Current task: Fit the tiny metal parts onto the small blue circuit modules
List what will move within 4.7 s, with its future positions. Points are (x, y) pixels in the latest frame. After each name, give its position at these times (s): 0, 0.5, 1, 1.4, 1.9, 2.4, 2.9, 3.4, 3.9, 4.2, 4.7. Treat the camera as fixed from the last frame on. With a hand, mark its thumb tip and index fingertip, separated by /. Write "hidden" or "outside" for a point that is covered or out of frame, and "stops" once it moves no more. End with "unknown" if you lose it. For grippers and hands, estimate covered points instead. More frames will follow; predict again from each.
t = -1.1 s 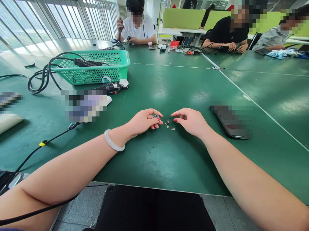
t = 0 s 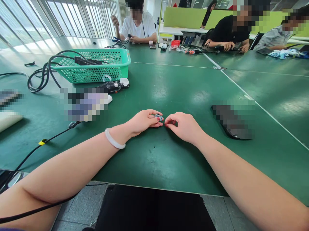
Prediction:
tiny silver metal piece: (174, 129) (174, 129) (174, 129) (174, 129) (174, 129) (174, 129) (174, 129) (174, 129) (174, 129) (172, 121) (164, 119)
left hand: (161, 119)/(162, 116) (161, 120)/(161, 116) (160, 122)/(161, 116) (161, 123)/(162, 117) (163, 124)/(162, 119) (163, 122)/(162, 117) (162, 117)/(163, 114) (165, 118)/(168, 114) (161, 116)/(161, 112) (163, 121)/(163, 116) (165, 124)/(165, 120)
right hand: (168, 124)/(166, 126) (168, 121)/(160, 125) (168, 125)/(164, 125) (176, 119)/(171, 120) (169, 119)/(166, 121) (168, 118)/(164, 121) (173, 116)/(171, 114) (166, 118)/(163, 117) (176, 127)/(175, 129) (175, 119)/(173, 123) (169, 118)/(164, 121)

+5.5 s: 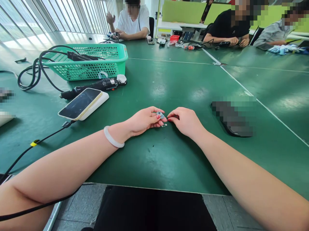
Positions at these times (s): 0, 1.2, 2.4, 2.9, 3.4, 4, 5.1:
left hand: (161, 117)/(163, 114) (164, 118)/(166, 118) (165, 118)/(166, 115) (159, 113)/(158, 108) (159, 113)/(162, 108) stops
right hand: (171, 117)/(168, 119) (173, 113)/(165, 115) (177, 111)/(168, 115) (170, 121)/(164, 125) (165, 124)/(166, 126) (167, 123)/(168, 127) (171, 120)/(170, 123)

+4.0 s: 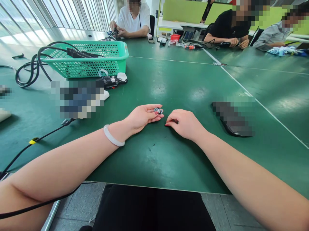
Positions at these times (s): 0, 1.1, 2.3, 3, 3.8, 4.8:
tiny rectangular metal frame: hidden (167, 120) (162, 115) stops
left hand: (158, 113)/(163, 107) (158, 117)/(162, 108) (163, 118)/(165, 112) (163, 119)/(167, 113) (162, 118)/(167, 113) (162, 117)/(165, 111)
right hand: (167, 122)/(169, 126) (172, 119)/(171, 123) (167, 113)/(164, 117) (165, 114)/(156, 116) (170, 113)/(160, 113) (166, 115)/(165, 116)

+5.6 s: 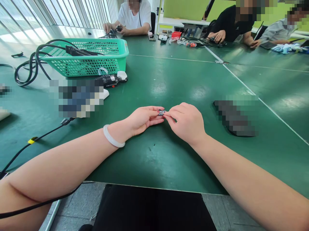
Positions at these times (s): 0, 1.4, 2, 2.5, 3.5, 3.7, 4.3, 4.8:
small blue circuit module: (162, 113) (163, 113) (165, 114) (165, 115) (163, 111) (161, 109) (142, 112) (96, 122)
left hand: (159, 113)/(163, 109) (163, 112)/(167, 109) (162, 114)/(165, 116) (161, 115)/(164, 116) (163, 113)/(164, 107) (161, 109)/(164, 105) (145, 116)/(148, 112) (102, 123)/(101, 120)
right hand: (166, 114)/(165, 116) (166, 115)/(165, 114) (165, 116)/(166, 116) (165, 118)/(166, 117) (165, 114)/(166, 115) (162, 113)/(164, 113) (164, 113)/(166, 110) (169, 109)/(167, 108)

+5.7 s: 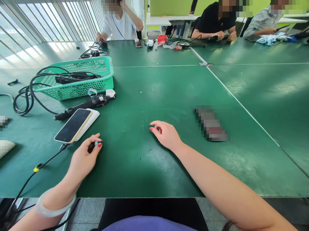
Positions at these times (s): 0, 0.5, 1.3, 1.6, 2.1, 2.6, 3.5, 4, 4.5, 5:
small blue circuit module: (95, 144) (137, 123) (145, 130) (147, 130) (146, 131) (146, 131) (147, 131) (147, 131) (144, 129) (143, 128)
tiny silver metal piece: hidden (156, 134) (150, 133) (149, 130) hidden hidden hidden hidden hidden hidden
left hand: (102, 143)/(102, 141) (141, 123)/(142, 121) (147, 135)/(149, 123) (149, 135)/(152, 125) (148, 135)/(152, 125) (148, 134)/(152, 125) (148, 135)/(151, 125) (147, 134)/(151, 126) (147, 131)/(148, 126) (143, 127)/(145, 124)
right hand: (151, 128)/(150, 127) (157, 128)/(151, 128) (154, 131)/(151, 128) (152, 131)/(148, 127) (151, 130)/(150, 126) (151, 129)/(150, 126) (150, 130)/(151, 126) (150, 131)/(150, 126) (152, 130)/(153, 126) (158, 135)/(157, 138)

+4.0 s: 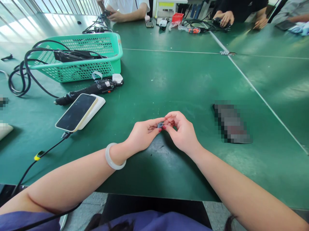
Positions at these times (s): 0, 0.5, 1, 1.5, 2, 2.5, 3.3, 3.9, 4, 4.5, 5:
small blue circuit module: (161, 124) (158, 122) (156, 121) (159, 123) (157, 122) (158, 123) (159, 125) (156, 120) (154, 118) (158, 123) (160, 126)
tiny rectangular metal frame: (170, 133) (170, 133) (170, 131) (171, 128) (171, 134) (174, 129) (164, 126) hidden hidden hidden hidden
left hand: (162, 129)/(165, 119) (162, 125)/(162, 119) (156, 119)/(158, 117) (160, 124)/(160, 118) (159, 124)/(158, 119) (160, 125)/(158, 119) (162, 129)/(159, 122) (159, 122)/(157, 118) (156, 119)/(155, 115) (162, 127)/(158, 121) (163, 132)/(157, 125)
right hand: (164, 125)/(165, 119) (167, 124)/(168, 120) (172, 130)/(170, 133) (174, 126)/(168, 126) (175, 127)/(169, 127) (177, 126)/(171, 123) (168, 126)/(165, 129) (169, 122)/(164, 124) (168, 124)/(166, 124) (168, 125)/(167, 129) (168, 122)/(166, 126)

